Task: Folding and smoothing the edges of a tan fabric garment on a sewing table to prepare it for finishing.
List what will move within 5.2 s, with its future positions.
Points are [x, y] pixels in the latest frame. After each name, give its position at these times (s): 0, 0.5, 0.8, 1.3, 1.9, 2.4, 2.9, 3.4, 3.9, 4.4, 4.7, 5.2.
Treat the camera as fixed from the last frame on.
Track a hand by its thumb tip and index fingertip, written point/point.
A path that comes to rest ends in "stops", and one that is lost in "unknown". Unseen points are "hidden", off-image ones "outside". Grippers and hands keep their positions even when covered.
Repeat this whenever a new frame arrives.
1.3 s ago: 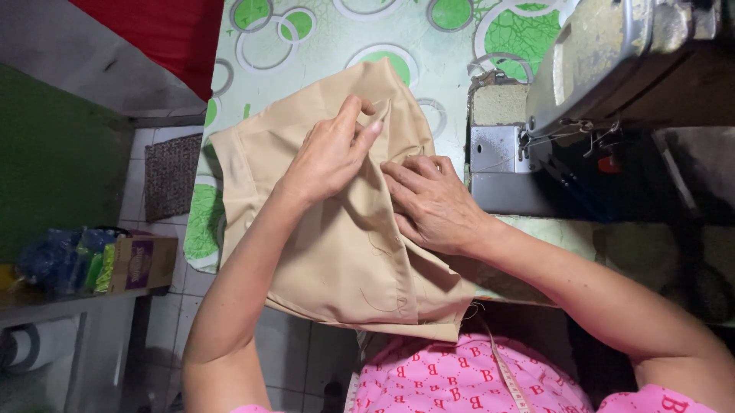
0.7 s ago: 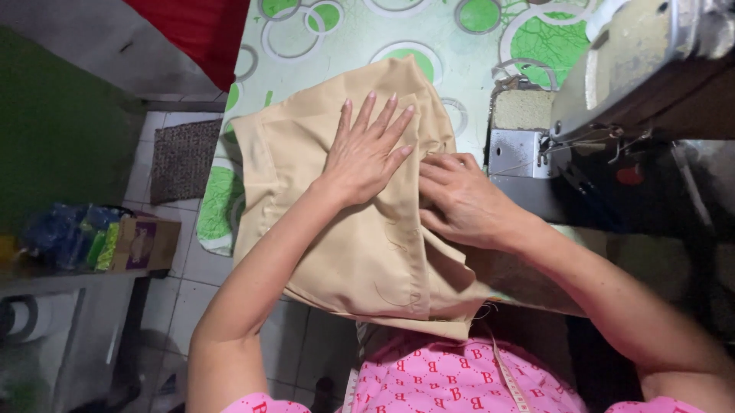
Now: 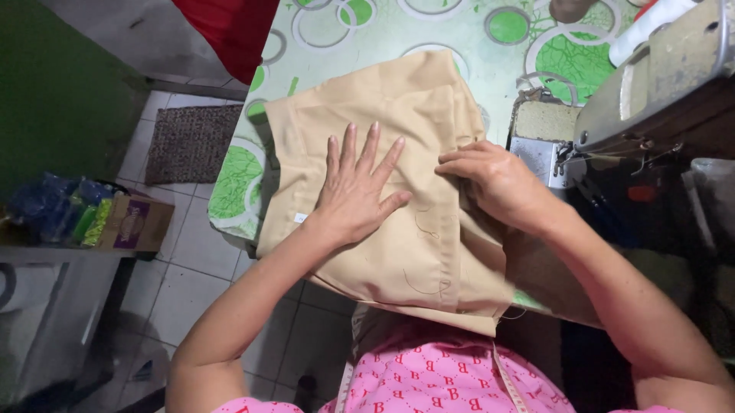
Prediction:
tan fabric shorts: [379, 189] [378, 195] [377, 192] [378, 191] [356, 164] [367, 168] [373, 173] [374, 173] [383, 171] stops
left hand: [413, 196]/[400, 143] [431, 209]/[424, 153] [433, 208]/[412, 149] [431, 212]/[409, 152] [432, 195]/[414, 136] [444, 207]/[409, 146] [443, 301]/[434, 286] [435, 295]/[436, 290] [448, 279]/[453, 277] [436, 283]/[433, 268] [434, 281]/[428, 265] [444, 276]/[451, 266]
right hand: [463, 168]/[441, 171] [447, 117]/[455, 96] [410, 145]/[407, 113] [436, 130]/[427, 99] [469, 210]/[455, 189] [477, 241]/[468, 216] [483, 295]/[484, 270] [473, 305]/[470, 304] [475, 302]/[474, 300] [478, 296]/[475, 300] [478, 296]/[475, 302] [465, 300]/[468, 278]

